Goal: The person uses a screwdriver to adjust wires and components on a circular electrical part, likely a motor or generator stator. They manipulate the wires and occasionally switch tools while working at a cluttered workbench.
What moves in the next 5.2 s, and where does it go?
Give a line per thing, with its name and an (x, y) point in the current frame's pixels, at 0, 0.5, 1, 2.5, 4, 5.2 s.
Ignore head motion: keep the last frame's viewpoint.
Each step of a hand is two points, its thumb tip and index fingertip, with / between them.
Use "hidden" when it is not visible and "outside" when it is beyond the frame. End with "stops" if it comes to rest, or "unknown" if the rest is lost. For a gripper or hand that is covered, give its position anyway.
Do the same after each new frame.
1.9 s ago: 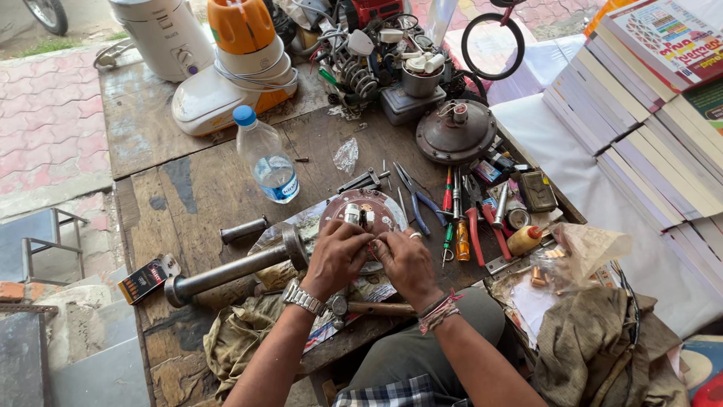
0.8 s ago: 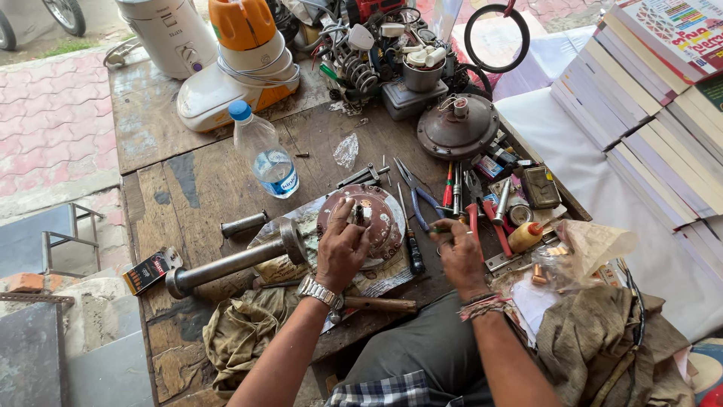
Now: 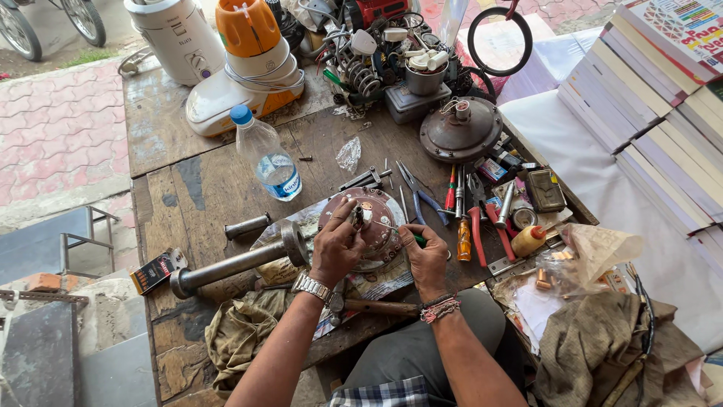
green-handled screwdriver: (413, 237) (414, 237) (390, 287) (422, 234) (406, 234) (405, 235)
small stained khaki rag: (239, 333) (239, 333) (239, 333) (244, 309) (247, 331) (247, 331)
left hand: (358, 231)/(353, 235) (358, 235)/(355, 234) (357, 236)/(352, 239) (308, 327)/(308, 293) (362, 240)/(359, 237) (360, 238)/(358, 237)
right hand: (400, 229)/(401, 228) (405, 232)/(406, 231) (400, 290)/(399, 277) (413, 233)/(414, 226) (398, 237)/(400, 227) (396, 237)/(396, 228)

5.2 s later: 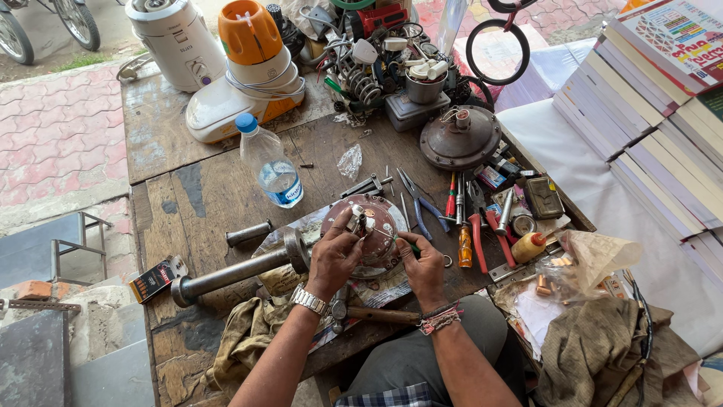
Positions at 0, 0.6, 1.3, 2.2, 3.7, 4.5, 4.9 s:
left hand: (361, 244)/(358, 243) (361, 244)/(359, 243) (362, 244)/(360, 244) (362, 245)/(360, 244) (362, 244)/(362, 243) (363, 242)/(360, 243) (374, 216)/(357, 197)

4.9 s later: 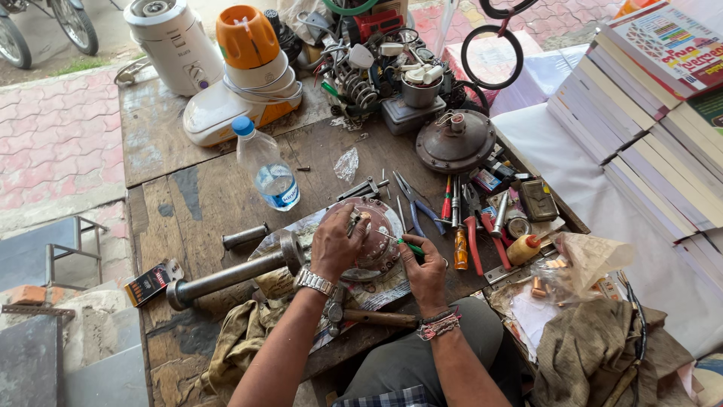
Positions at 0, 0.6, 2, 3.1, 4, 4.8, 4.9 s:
green-handled screwdriver: (408, 245) (391, 245) (388, 242) stops
left hand: (371, 218)/(354, 200) (355, 210)/(346, 199) stops
right hand: (401, 245)/(403, 237) (383, 243)/(387, 236) (377, 241)/(378, 235) (379, 243)/(385, 228) (386, 240)/(388, 227) (383, 241)/(389, 226) (381, 245)/(386, 232)

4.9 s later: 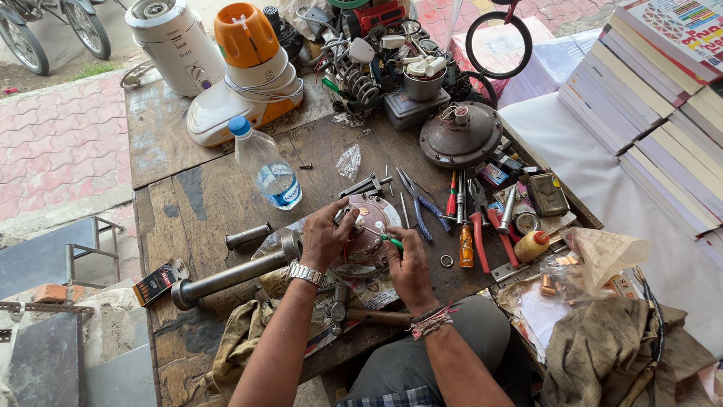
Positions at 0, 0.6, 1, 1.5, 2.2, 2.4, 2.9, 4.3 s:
left hand: (358, 211)/(347, 198) (345, 244)/(346, 232) (357, 243)/(354, 236) (359, 232)/(354, 229) (360, 229)/(356, 230) (360, 231)/(356, 229) (364, 224)/(359, 227) (364, 232)/(359, 232)
right hand: (385, 242)/(390, 229) (389, 244)/(392, 236) (392, 243)/(394, 237) (391, 243)/(393, 238) (392, 243)/(394, 236) (392, 243)/(394, 237) (397, 240)/(403, 230) (404, 242)/(413, 228)

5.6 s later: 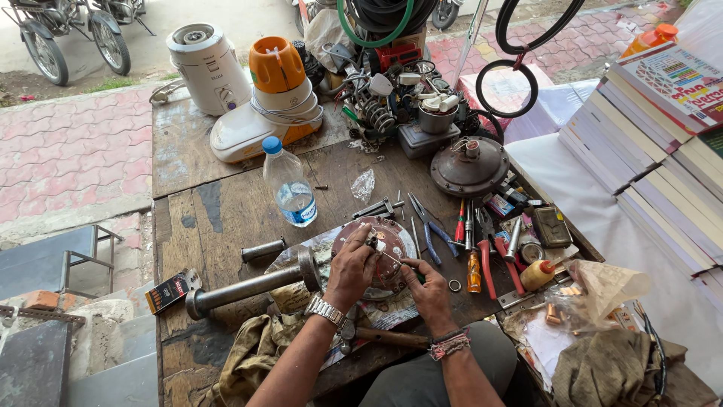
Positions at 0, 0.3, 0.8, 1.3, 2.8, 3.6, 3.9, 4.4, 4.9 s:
green-handled screwdriver: (409, 268) (404, 265) (407, 286) (405, 287) (411, 283) (407, 284) (411, 285) (409, 284) (443, 274)
left hand: (376, 254)/(372, 253) (376, 255)/(371, 253) (351, 284)/(373, 272) (376, 272)/(380, 269) (379, 270)/(385, 266) (382, 272)/(387, 265) (381, 274)/(379, 273) (383, 273)/(383, 273) (374, 260)/(371, 262)
right hand: (402, 268)/(401, 261) (406, 260)/(400, 271) (395, 285)/(407, 281) (387, 284)/(390, 268) (396, 274)/(401, 273) (392, 278)/(394, 269) (395, 275)/(398, 281) (394, 274)/(396, 271) (426, 266)/(435, 259)

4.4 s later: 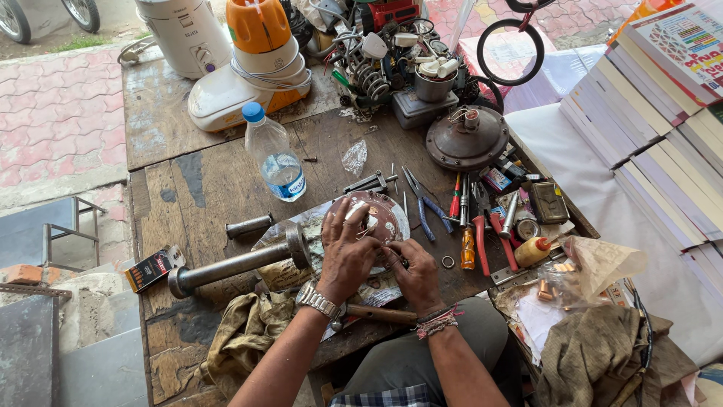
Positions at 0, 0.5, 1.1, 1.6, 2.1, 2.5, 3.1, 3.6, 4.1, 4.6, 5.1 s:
green-handled screwdriver: (401, 260) (435, 249) (416, 246) (406, 249) (405, 246) (397, 243) (404, 245) (395, 241) (401, 243) (406, 245) (400, 242)
left hand: (376, 249)/(376, 249) (366, 236)/(363, 238) stops
right hand: (386, 251)/(388, 247) (419, 241)/(429, 234) (407, 249)/(416, 227) (398, 255)/(403, 244) (399, 250)/(403, 241) (404, 245)/(393, 248) (396, 247)/(397, 238) (402, 243)/(398, 235) (410, 236)/(413, 226) (403, 245)/(414, 224) (409, 243)/(416, 226)

